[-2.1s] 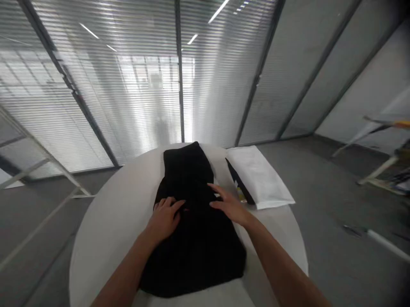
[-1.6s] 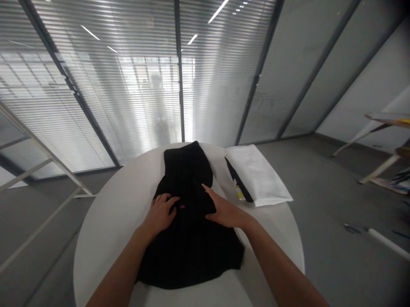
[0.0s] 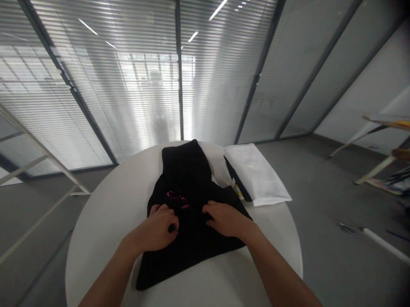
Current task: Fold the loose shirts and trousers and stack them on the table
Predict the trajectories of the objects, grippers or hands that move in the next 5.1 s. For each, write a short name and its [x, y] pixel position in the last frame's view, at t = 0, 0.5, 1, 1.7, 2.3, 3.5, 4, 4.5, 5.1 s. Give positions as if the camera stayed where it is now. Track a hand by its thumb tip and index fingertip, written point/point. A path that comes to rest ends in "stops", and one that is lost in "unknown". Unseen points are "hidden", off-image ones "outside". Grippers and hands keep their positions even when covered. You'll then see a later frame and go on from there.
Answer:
black T-shirt with pink print: [189, 213] [189, 225] [190, 227] [190, 228] [187, 227] [189, 224] [189, 224] [189, 217] [187, 213]
left hand: [175, 232]/[176, 236] [170, 250]/[174, 251] [172, 208]/[175, 204] [171, 203]/[175, 192] [166, 196]/[170, 187] [160, 191]/[163, 186] [158, 187]/[160, 181] [169, 172]/[167, 165] [170, 165]/[162, 161]
right hand: [210, 222]/[204, 215] [217, 246]/[210, 247] [213, 215]/[205, 195] [214, 193]/[213, 184] [205, 196]/[202, 184] [209, 195]/[204, 190] [206, 199]/[200, 190] [207, 194]/[201, 185] [211, 190]/[207, 183]

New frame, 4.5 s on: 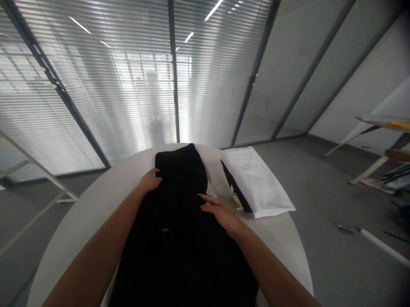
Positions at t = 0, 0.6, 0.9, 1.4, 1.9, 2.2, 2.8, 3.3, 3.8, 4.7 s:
black T-shirt with pink print: [182, 232] [180, 227] [179, 230] [177, 227] [179, 226] [178, 226] [171, 228] [169, 235] [168, 234] [166, 243]
left hand: [161, 179]/[159, 171] [163, 171]/[154, 167] [162, 183]/[160, 175] [158, 179]/[153, 169] [169, 228]/[175, 209] [165, 226]/[170, 207] [138, 219]/[135, 221] [152, 226]/[158, 203] [145, 220]/[149, 215] [138, 242]/[143, 232]
right hand: [202, 207]/[196, 196] [207, 202]/[203, 193] [202, 209]/[196, 202] [209, 200]/[204, 192] [200, 216]/[202, 206] [198, 219]/[202, 196] [190, 250]/[190, 245] [181, 256]/[178, 246] [176, 291]/[173, 224] [231, 283]/[184, 268]

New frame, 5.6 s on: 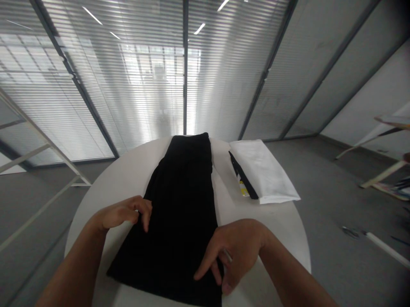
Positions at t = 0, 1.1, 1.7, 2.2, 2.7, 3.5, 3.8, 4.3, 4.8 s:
black T-shirt with pink print: [179, 220] [180, 223] [181, 222] [186, 226] [183, 226] [184, 219] [190, 211] stops
left hand: [144, 223]/[147, 231] [152, 195]/[153, 192] [153, 194]/[154, 188] [148, 215]/[151, 220] [163, 195]/[161, 190] [162, 166]/[161, 176] [170, 163]/[167, 167] [171, 160]/[168, 159] [172, 156]/[170, 157]
right hand: [232, 304]/[196, 281] [210, 211]/[207, 208] [217, 195]/[214, 185] [224, 194]/[222, 200] [218, 198]/[214, 188] [214, 163]/[211, 167] [209, 158]/[212, 154] [208, 152]/[211, 155] [206, 155]/[210, 156]

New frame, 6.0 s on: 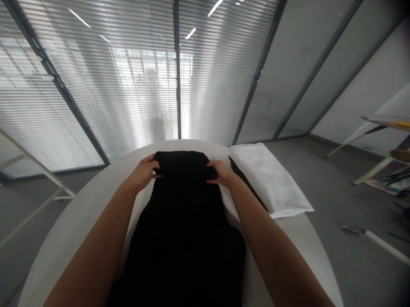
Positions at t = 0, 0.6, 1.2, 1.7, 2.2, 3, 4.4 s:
left hand: [160, 168]/[165, 159] [162, 168]/[162, 161] [158, 164]/[156, 159] [160, 175]/[159, 171] unknown
right hand: [206, 165]/[207, 165] [212, 152]/[211, 148] [220, 160]/[219, 161] [221, 168]/[223, 170] [211, 167]/[213, 176] [192, 200]/[190, 173] [208, 169]/[206, 164]

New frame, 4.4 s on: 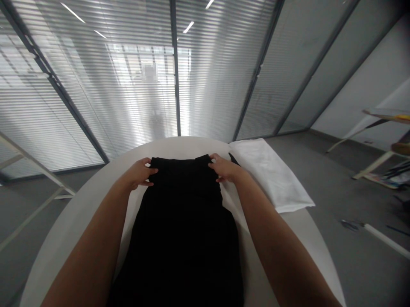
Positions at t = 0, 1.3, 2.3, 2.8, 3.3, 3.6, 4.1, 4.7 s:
black T-shirt with pink print: [182, 235] [176, 231] [176, 243] [179, 245] [180, 245] [177, 245] [177, 242] [173, 212]
left hand: [162, 172]/[156, 166] [149, 165]/[148, 155] [138, 183]/[149, 180] [167, 168]/[164, 165] [173, 175]/[165, 174] [154, 182]/[156, 179] [151, 179]/[151, 174] [144, 168]/[143, 162]
right hand: [207, 166]/[206, 160] [214, 162]/[209, 156] [213, 179]/[207, 182] [184, 172]/[185, 166] [182, 177]/[185, 170] [192, 180]/[196, 171] [195, 175]/[202, 171] [201, 163]/[204, 156]

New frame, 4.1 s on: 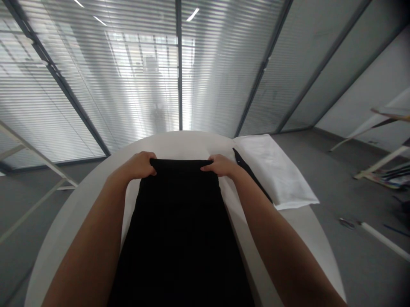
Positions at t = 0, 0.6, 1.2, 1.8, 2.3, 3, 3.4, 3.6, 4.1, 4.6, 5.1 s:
black T-shirt with pink print: [180, 234] [177, 205] [174, 216] [181, 219] [184, 214] [191, 201] [190, 202] [191, 201] [193, 218] [198, 241] [197, 238]
left hand: [154, 172]/[155, 167] [148, 161]/[147, 155] [143, 171]/[146, 170] [180, 178]/[174, 181] [183, 178]/[175, 176] [194, 175]/[190, 163] [188, 175]/[183, 162] [175, 176]/[169, 163] [163, 191]/[155, 177] [163, 204]/[154, 192] [158, 201]/[155, 192]
right hand: [199, 169]/[206, 166] [207, 156]/[210, 150] [221, 191]/[217, 189] [192, 183]/[191, 177] [197, 188]/[202, 186] [206, 186]/[212, 181] [190, 171]/[192, 166] [187, 174]/[191, 166] [196, 198]/[204, 181] [212, 219]/[218, 199] [197, 193]/[198, 189]

